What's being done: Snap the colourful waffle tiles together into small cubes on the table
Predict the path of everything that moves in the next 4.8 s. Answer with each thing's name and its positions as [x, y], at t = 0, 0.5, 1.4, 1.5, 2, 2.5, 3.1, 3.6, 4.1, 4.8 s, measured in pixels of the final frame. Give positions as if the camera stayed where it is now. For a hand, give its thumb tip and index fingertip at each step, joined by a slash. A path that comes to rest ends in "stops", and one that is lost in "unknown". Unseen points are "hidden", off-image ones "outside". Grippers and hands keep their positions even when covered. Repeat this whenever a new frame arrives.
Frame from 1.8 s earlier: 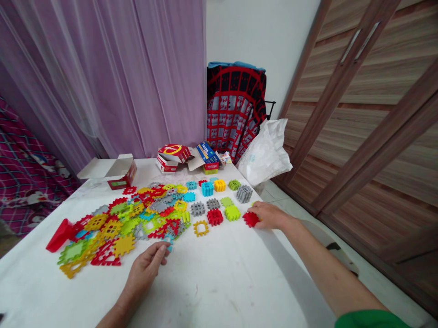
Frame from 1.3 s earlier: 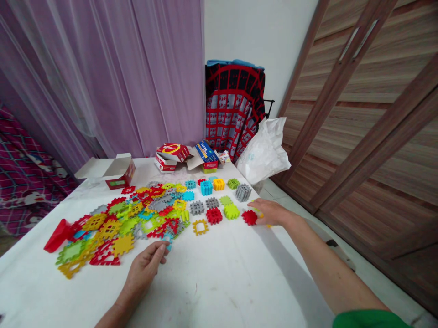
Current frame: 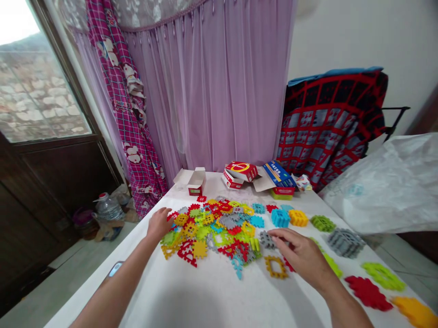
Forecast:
red waffle tile with opening: hidden hidden hidden [174, 218] [246, 243] [246, 242] [256, 249] [278, 269] [371, 276] [370, 280]
left hand: [173, 218]/[174, 212] [157, 220]/[158, 216] [169, 215]/[169, 213] [177, 213]/[175, 213] [244, 241]/[237, 234] [242, 240]/[237, 232] [257, 257]/[250, 254] [277, 272]/[267, 270] [273, 301]/[267, 293] [265, 295]/[260, 292]
right hand: [274, 238]/[267, 237] [275, 239]/[269, 237] [277, 242]/[269, 239] [276, 242]/[268, 239] [256, 247]/[248, 243] [263, 251]/[250, 246] [265, 249]/[261, 243] [283, 281]/[270, 251] [385, 297]/[357, 259] [386, 309]/[355, 271]

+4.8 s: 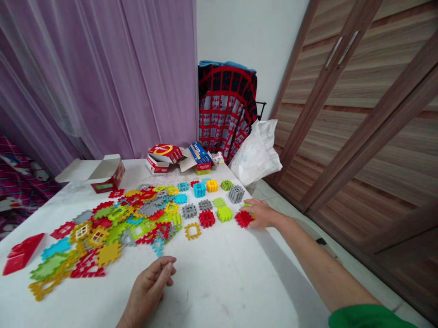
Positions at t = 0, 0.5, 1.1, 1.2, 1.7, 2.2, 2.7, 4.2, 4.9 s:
red waffle tile with opening: [245, 214] [244, 216] [243, 216] [243, 217] [218, 215] [206, 216] stops
left hand: [175, 265]/[176, 263] [174, 263]/[176, 262] [174, 264]/[175, 263] [174, 264]/[176, 263] [173, 264]/[176, 263] [170, 259]/[173, 259] [161, 249]/[164, 250] [149, 246]/[155, 252] [53, 239]/[52, 240]
right hand: [250, 227]/[240, 212] [250, 227]/[239, 212] [249, 228]/[238, 211] [248, 228]/[238, 213] [222, 226]/[214, 209] [209, 228]/[203, 212] [209, 228]/[203, 213] [180, 252]/[177, 256] [182, 250]/[178, 252]

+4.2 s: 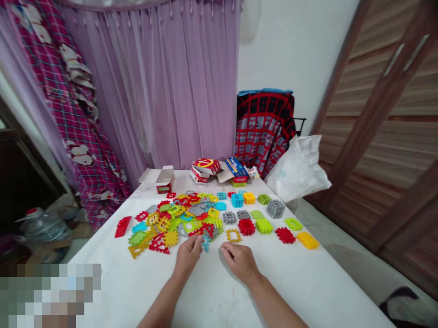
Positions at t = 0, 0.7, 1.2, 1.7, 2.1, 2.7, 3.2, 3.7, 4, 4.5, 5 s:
red window waffle tile: [142, 216] [142, 216] [140, 215] [168, 219] [208, 241] [215, 249] [219, 243] [217, 253] [219, 256] [220, 255] [250, 220]
left hand: [201, 237]/[203, 245] [139, 219]/[137, 220] [138, 216]/[135, 218] [178, 219]/[173, 225] [206, 233]/[202, 240] [215, 247]/[215, 243] [215, 248]/[213, 241] [215, 249]/[219, 245] [216, 250]/[219, 245] [219, 253]/[216, 256] [217, 251]/[216, 253]
right hand: [225, 249]/[221, 253] [226, 248]/[221, 250] [225, 248]/[221, 251] [226, 248]/[221, 252] [224, 248]/[222, 232] [219, 257]/[217, 240] [218, 250]/[222, 235] [224, 259]/[216, 245] [223, 262]/[216, 249] [224, 261]/[216, 250] [256, 227]/[250, 214]

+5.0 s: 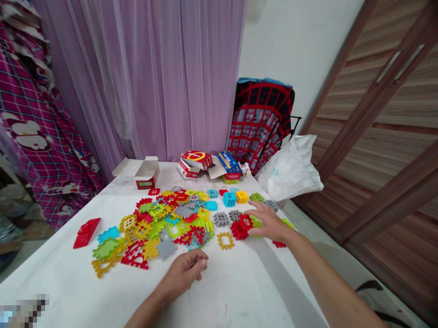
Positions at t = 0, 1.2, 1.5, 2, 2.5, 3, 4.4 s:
yellow window waffle tile: [128, 222] [128, 222] [128, 222] [128, 222] [128, 222] [137, 225] [154, 247]
left hand: [209, 263]/[206, 263] [208, 262]/[206, 262] [207, 261]/[205, 261] [204, 255]/[202, 258] [146, 227]/[147, 219] [144, 228]/[144, 223] [163, 244]/[162, 234]
right hand: [251, 231]/[245, 216] [247, 238]/[238, 219] [243, 218]/[237, 210] [214, 265]/[208, 273] [212, 260]/[205, 262] stops

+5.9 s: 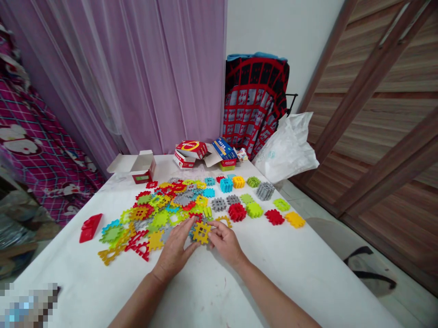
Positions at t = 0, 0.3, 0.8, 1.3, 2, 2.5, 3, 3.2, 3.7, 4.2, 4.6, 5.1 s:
yellow window waffle tile: [201, 232] [202, 232] [200, 232] [192, 227] [179, 228] stops
solid grey waffle tile: [182, 199] [182, 199] [182, 199] [182, 199] [182, 199] [185, 200] [187, 206] [189, 209] [205, 225] [208, 222] [207, 226] [207, 226]
left hand: [197, 241]/[195, 218] [192, 237]/[193, 229] [191, 232]/[190, 232] [186, 229]/[186, 230] [176, 213]/[177, 207] [185, 206]/[185, 205] [184, 203]/[183, 203] [189, 207]/[187, 210] [200, 222]/[197, 224] [202, 238]/[201, 216] [201, 237]/[200, 219] [201, 237]/[200, 221]
right hand: [207, 234]/[207, 226] [207, 234]/[209, 228] [207, 234]/[207, 231] [208, 231]/[208, 228] [207, 235]/[206, 237] [207, 238]/[204, 238] [207, 238]/[204, 239] [207, 237]/[204, 238] [213, 226]/[211, 225] [215, 223]/[214, 226] [213, 225]/[213, 227] [212, 226]/[212, 224]

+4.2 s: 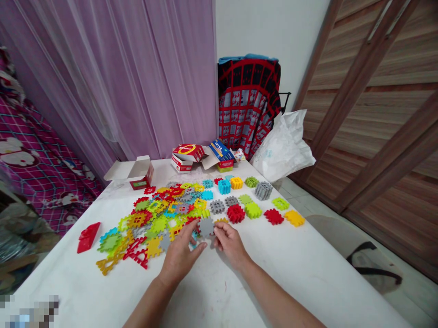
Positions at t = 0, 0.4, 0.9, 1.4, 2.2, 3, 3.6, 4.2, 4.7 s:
solid grey waffle tile: [206, 227] [204, 231] [204, 231] [206, 234] [255, 228] [259, 228] [260, 229] stops
left hand: [200, 244]/[198, 221] [199, 242]/[198, 224] [199, 243]/[198, 225] [199, 244]/[199, 227] [200, 243]/[200, 227] [185, 253]/[188, 238] [175, 252]/[179, 238] [151, 246]/[155, 236] [164, 248]/[160, 237]
right hand: [212, 227]/[212, 230] [211, 229]/[211, 231] [210, 231]/[210, 228] [207, 247]/[207, 223] [257, 236]/[258, 223] [256, 233]/[262, 225] [258, 232]/[264, 226] [258, 229]/[266, 222] [236, 240]/[232, 237]

